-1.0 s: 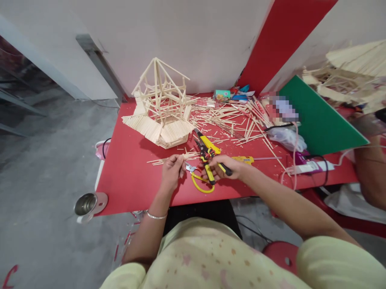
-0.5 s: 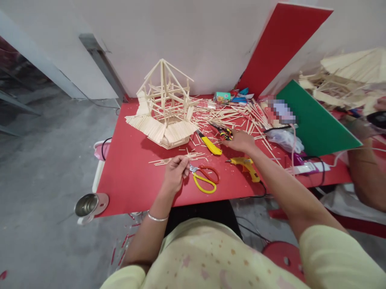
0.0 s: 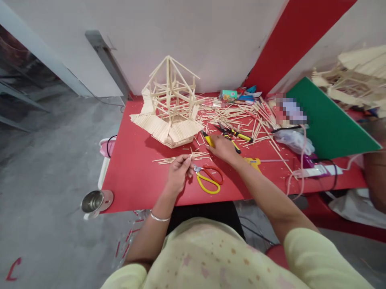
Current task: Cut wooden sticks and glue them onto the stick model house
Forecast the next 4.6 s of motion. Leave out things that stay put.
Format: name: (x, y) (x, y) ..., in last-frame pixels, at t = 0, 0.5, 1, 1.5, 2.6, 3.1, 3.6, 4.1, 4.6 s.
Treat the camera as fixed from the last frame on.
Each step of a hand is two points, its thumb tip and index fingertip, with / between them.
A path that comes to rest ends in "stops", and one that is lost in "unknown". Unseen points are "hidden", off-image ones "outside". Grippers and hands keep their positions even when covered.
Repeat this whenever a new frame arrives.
scissors with red and yellow handles: (201, 173) (201, 173) (218, 172) (221, 174) (219, 174) (219, 175) stops
short wooden stick: (191, 157) (189, 158) (186, 158) (201, 159) (198, 161) stops
left hand: (193, 158)/(193, 160) (191, 157)/(190, 158) (188, 159)/(187, 159) (207, 162)/(207, 162) (205, 163)/(204, 165) (205, 163)/(203, 168) (204, 165)/(203, 167) (203, 165)/(202, 169) (202, 165)/(201, 170)
right hand: (208, 147)/(212, 137) (208, 170)/(205, 159) (216, 183)/(217, 163) (215, 181)/(215, 163) (213, 183)/(214, 167) (213, 184)/(214, 168) (213, 186)/(213, 170) stops

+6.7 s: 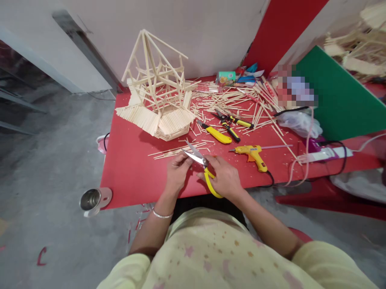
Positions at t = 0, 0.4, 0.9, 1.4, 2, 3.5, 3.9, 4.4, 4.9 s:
scissors with red and yellow handles: (206, 166) (205, 166) (201, 168) (205, 171) (202, 171) (213, 161) stops
short wooden stick: (188, 157) (189, 157) (188, 157) (189, 157) (187, 160) (172, 149) (160, 133) stops
left hand: (193, 158)/(193, 159) (193, 157)/(193, 160) (191, 158)/(191, 161) (190, 159)/(189, 157) (191, 160)/(190, 162) (174, 150)/(175, 148) (159, 136)/(161, 137) stops
right hand: (200, 172)/(205, 157) (198, 173)/(203, 157) (196, 171)/(199, 158) (199, 175)/(202, 164) (196, 175)/(200, 165) (177, 154)/(174, 152) (167, 140)/(167, 137) (165, 138)/(165, 135) (165, 138)/(165, 130)

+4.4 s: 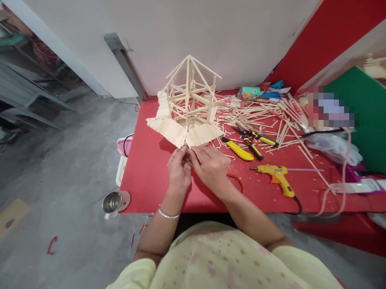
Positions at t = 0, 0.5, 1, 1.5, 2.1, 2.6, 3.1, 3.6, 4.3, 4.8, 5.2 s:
scissors with red and yellow handles: (237, 180) (237, 180) (237, 180) (237, 180) (222, 181) (231, 187) (232, 188) (227, 188) (233, 185) (232, 182) (232, 182)
short wooden stick: (188, 145) (188, 145) (188, 145) (193, 157) (209, 169) (209, 174) (211, 174) (208, 177) (209, 169) (206, 166) (194, 160)
left hand: (187, 148)/(186, 148) (187, 149)/(186, 149) (187, 150)/(186, 150) (193, 158)/(194, 156) (213, 172)/(210, 168) (217, 174)/(215, 172) (218, 175)/(218, 177) (214, 178)/(214, 178) (212, 172)/(208, 169) (206, 165)/(204, 164) (193, 157)/(191, 157)
right hand: (192, 153)/(192, 149) (192, 153)/(192, 145) (192, 153)/(191, 146) (199, 164)/(196, 162) (232, 190)/(227, 174) (222, 193)/(226, 177) (219, 192)/(225, 175) (217, 193)/(222, 179) (227, 188)/(232, 175) (216, 177)/(215, 169) (200, 168)/(195, 160)

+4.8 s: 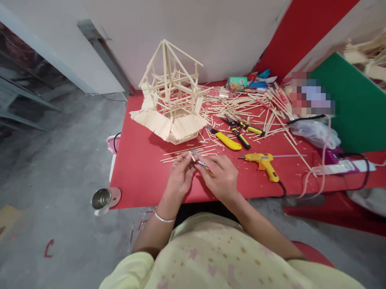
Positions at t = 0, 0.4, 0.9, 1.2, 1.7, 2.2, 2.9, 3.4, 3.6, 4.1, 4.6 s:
yellow hot glue gun: (263, 162) (263, 162) (263, 162) (263, 162) (263, 162) (263, 162) (263, 162) (263, 162) (260, 160) (271, 156) (208, 107)
short wooden stick: (192, 156) (178, 150) (172, 136) (171, 136) (172, 136) (172, 136) (172, 140) (180, 153) (179, 150) (174, 147) (171, 143)
left hand: (191, 155)/(190, 154) (177, 147)/(176, 147) (171, 147)/(171, 139) (173, 145)/(172, 136) (174, 146)/(173, 137) (173, 146)/(173, 137) (173, 150)/(172, 144) (185, 156)/(183, 156) (183, 156)/(181, 153) (178, 152)/(178, 154) (172, 147)/(175, 151)
right hand: (202, 166)/(200, 159) (186, 158)/(179, 150) (178, 146)/(174, 139) (177, 145)/(174, 139) (179, 144)/(176, 135) (178, 144)/(174, 137) (178, 152)/(174, 145) (252, 162)/(256, 152) (262, 169)/(270, 161) (264, 167)/(268, 164) (205, 121)/(217, 108)

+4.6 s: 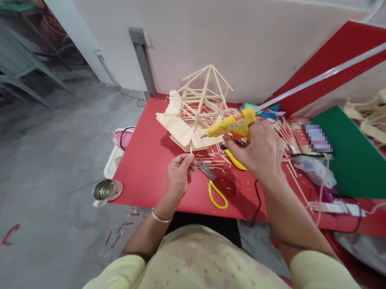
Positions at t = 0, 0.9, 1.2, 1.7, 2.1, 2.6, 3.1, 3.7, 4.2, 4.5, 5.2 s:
yellow hot glue gun: (235, 126) (214, 125) (215, 125) (216, 126) (218, 129) (220, 133) (230, 134) (273, 186) stops
left hand: (193, 154)/(193, 158) (191, 150)/(191, 154) (191, 148)/(191, 154) (192, 146)/(192, 152) (192, 147)/(192, 153) (194, 147)/(193, 152) (194, 147)/(193, 151) (190, 148)/(192, 150) (191, 150)/(193, 147) stops
right hand: (230, 138)/(243, 129) (220, 134)/(225, 123) (220, 134)/(225, 123) (221, 136)/(226, 127) (223, 138)/(228, 128) (225, 142)/(231, 132) (227, 144)/(239, 137) (274, 197)/(276, 199) (210, 164)/(207, 158) (197, 154)/(194, 148) (196, 153)/(194, 149)

